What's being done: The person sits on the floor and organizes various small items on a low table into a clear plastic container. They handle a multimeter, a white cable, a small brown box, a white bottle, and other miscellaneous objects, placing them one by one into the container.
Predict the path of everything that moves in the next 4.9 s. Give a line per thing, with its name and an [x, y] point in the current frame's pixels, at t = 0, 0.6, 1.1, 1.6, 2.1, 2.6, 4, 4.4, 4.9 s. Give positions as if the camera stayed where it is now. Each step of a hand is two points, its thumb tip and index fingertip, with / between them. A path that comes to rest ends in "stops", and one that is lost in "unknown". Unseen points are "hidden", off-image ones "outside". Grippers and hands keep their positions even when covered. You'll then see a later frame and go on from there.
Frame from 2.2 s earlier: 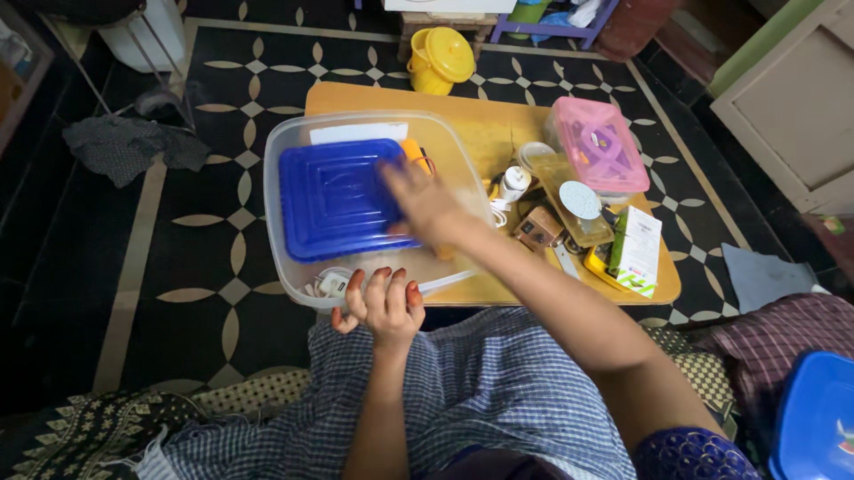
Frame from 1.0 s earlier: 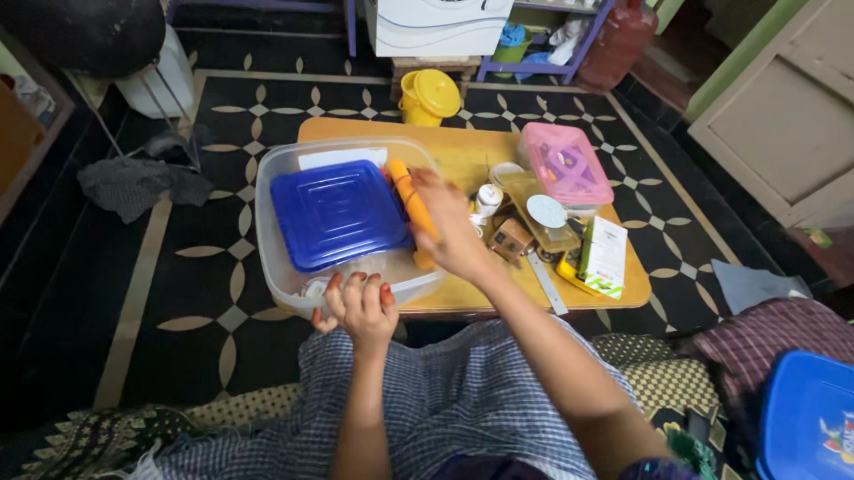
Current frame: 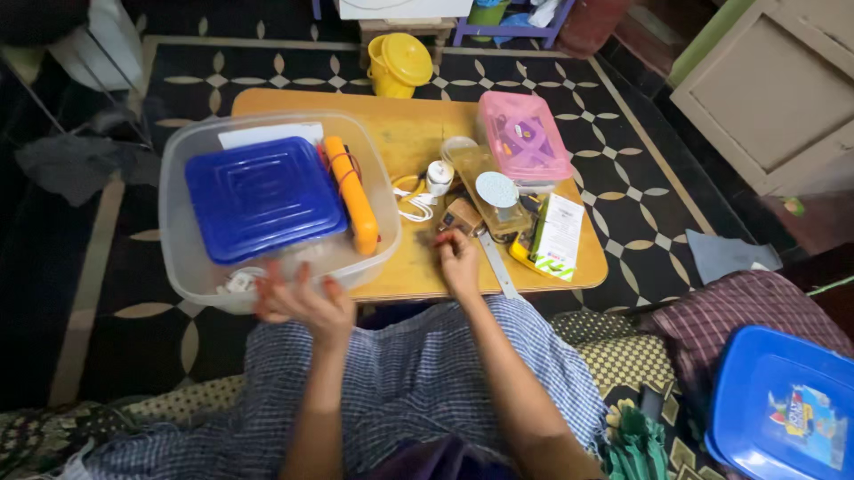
white cable: [418, 205] [418, 205] [418, 205] [418, 205] [419, 203] [418, 235] [418, 237] [417, 249] [413, 259]
yellow-handled pliers: [408, 185] [408, 185] [408, 185] [408, 185] [408, 185] [408, 185] [400, 140] [356, 182] hidden
left hand: [327, 276]/[306, 264] [424, 275]/[427, 252] [423, 252]/[419, 220] [428, 252]/[412, 212] [427, 252]/[416, 216] [431, 284]/[431, 277] [423, 279]/[422, 267] stops
right hand: [445, 244]/[439, 242] [445, 242]/[439, 241] [446, 243]/[439, 241] [450, 243]/[443, 239] [451, 242]/[445, 238] [449, 242]/[444, 239] [426, 160]/[435, 155] [377, 171]/[384, 168] [370, 177]/[372, 175]

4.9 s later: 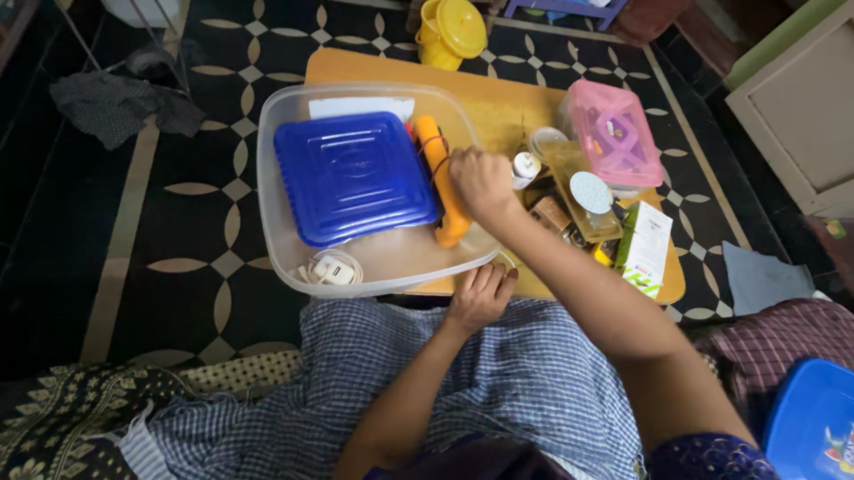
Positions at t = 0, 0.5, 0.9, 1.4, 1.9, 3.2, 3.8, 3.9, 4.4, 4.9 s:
white cable: [506, 259] [509, 231] [505, 223] [508, 272] [642, 317] [594, 338] [577, 344] [593, 353] [644, 360] [677, 360]
left hand: [510, 280]/[509, 268] [507, 280]/[508, 270] [506, 286]/[504, 286] [489, 295]/[489, 292] [496, 301]/[500, 279] [581, 340]/[579, 304] [588, 375]/[575, 315] [561, 353]/[560, 312] [401, 304]/[412, 296] [385, 305]/[387, 299]
right hand: [465, 165]/[466, 162] [543, 205]/[545, 207] [489, 258]/[488, 241] [521, 276]/[517, 273] [671, 326]/[664, 319] [603, 336]/[579, 334] [620, 332]/[620, 322] [700, 325]/[693, 322] outside outside

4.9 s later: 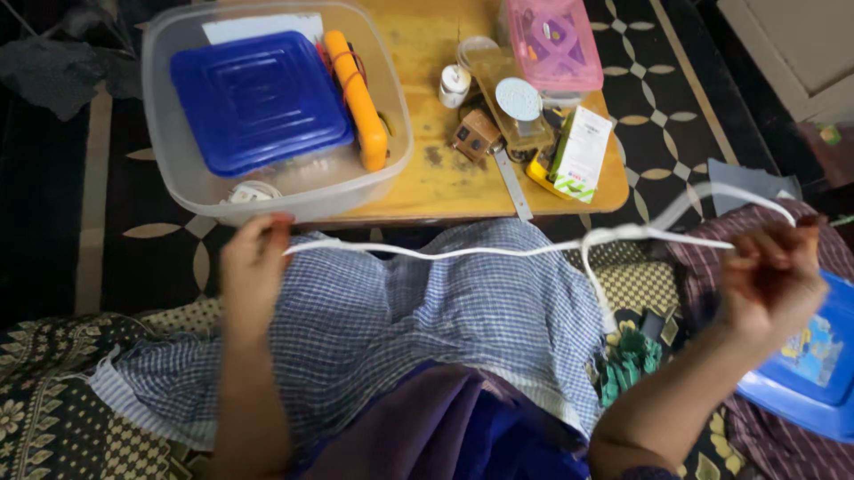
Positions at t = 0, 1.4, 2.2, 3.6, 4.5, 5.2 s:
white cable: [560, 245] [539, 223] [446, 259] [436, 282] [488, 285] [526, 287]
left hand: [283, 225]/[288, 220] [228, 187]/[237, 189] [444, 266]/[452, 227] [508, 295]/[519, 249] [483, 295]/[487, 280] [500, 301]/[516, 271]
right hand: [790, 252]/[810, 242] [827, 233]/[826, 232] [543, 242]/[549, 214] [489, 275]/[481, 264] [508, 284]/[503, 284] [569, 275]/[545, 276]

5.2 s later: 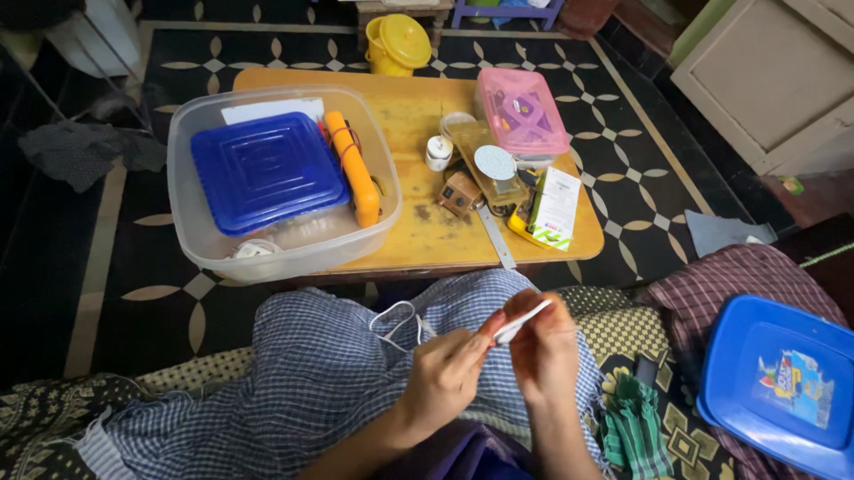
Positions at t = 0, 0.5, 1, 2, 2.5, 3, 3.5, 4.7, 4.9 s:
white cable: [510, 328] [499, 344] [419, 334] [398, 337] [515, 317] [537, 325] [516, 339] [530, 318] [538, 318]
left hand: [487, 342]/[498, 313] [500, 341]/[478, 324] [500, 356]/[493, 350] [467, 336]/[476, 319] [483, 335]/[491, 312] [512, 358]/[501, 352] [473, 339]/[465, 337] [500, 350]/[504, 329] [502, 356]/[510, 338]
right hand: [549, 315]/[528, 318] [554, 307]/[540, 304] [517, 296]/[506, 303] [461, 352]/[450, 357] [551, 303]/[520, 303] [584, 296]/[555, 288] [543, 302]/[522, 302] [545, 305]/[520, 302] [556, 301]/[538, 306]

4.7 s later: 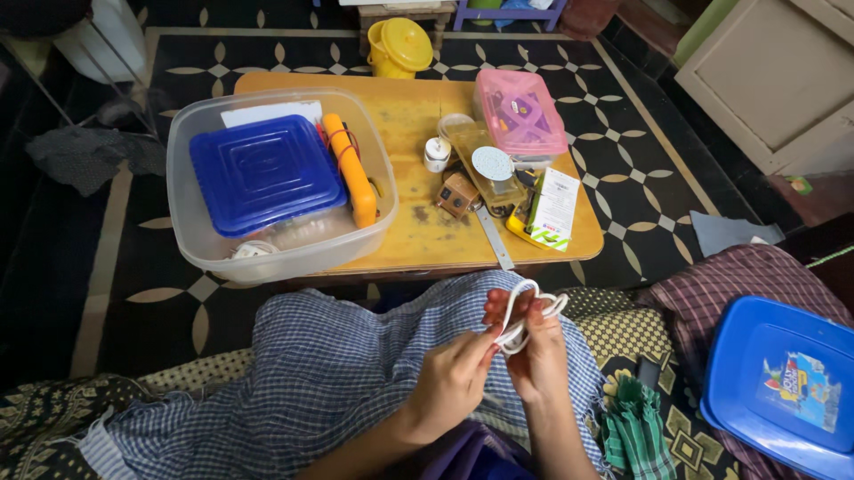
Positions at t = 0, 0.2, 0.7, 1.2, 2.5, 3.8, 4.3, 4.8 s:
white cable: [523, 317] [532, 317] [573, 315] [480, 341] [509, 308] [514, 347] [499, 365] [513, 374]
left hand: [494, 350]/[497, 328] [496, 355]/[503, 337] [475, 345]/[472, 342] [458, 340]/[464, 331] [478, 353]/[484, 317] [500, 368]/[495, 368] [497, 370]/[501, 360] [501, 373]/[493, 373]
right hand: [538, 305]/[514, 302] [550, 301]/[531, 306] [589, 290]/[577, 302] [462, 350]/[460, 331] [506, 317]/[495, 304] [507, 333]/[497, 316] [575, 325]/[525, 327] [569, 359]/[507, 342]

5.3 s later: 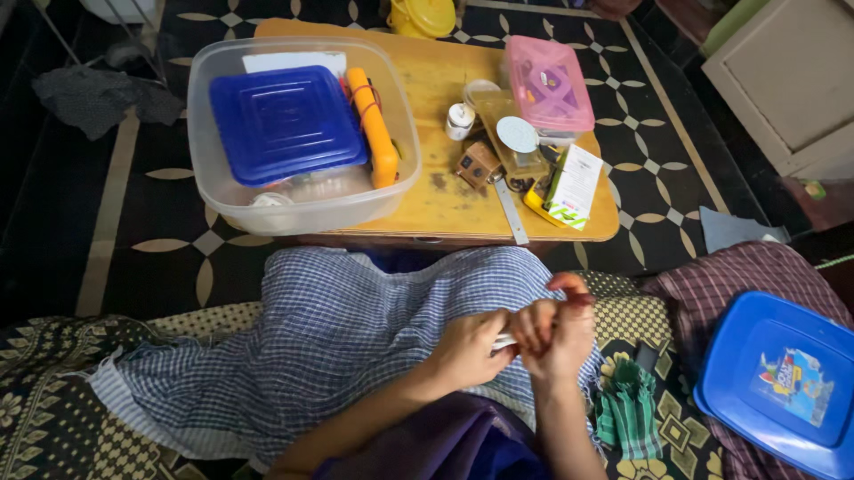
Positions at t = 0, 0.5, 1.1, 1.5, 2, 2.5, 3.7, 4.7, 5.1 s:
white cable: [506, 341] [475, 261] [347, 143] [297, 73] [256, 55] [258, 65] [274, 56] stops
translucent yellowish case with round white disc: [510, 135] [510, 135] [510, 135] [510, 135] [510, 135] [510, 135] [503, 135] [268, 95] [269, 92]
left hand: [514, 346]/[508, 330] [459, 288]/[454, 281] [228, 196]/[219, 186] [216, 205]/[213, 196] [211, 208]/[214, 197] [210, 210]/[213, 198] [303, 206]/[303, 198] [316, 211]/[315, 201] [312, 210]/[312, 201]
right hand: [592, 303]/[554, 290] [472, 279]/[456, 252] [346, 160]/[340, 143] [310, 99]/[310, 55] [278, 55]/[251, 39] [281, 68]/[270, 61] [495, 165]/[524, 126] [304, 137]/[273, 78] [331, 110]/[319, 43]

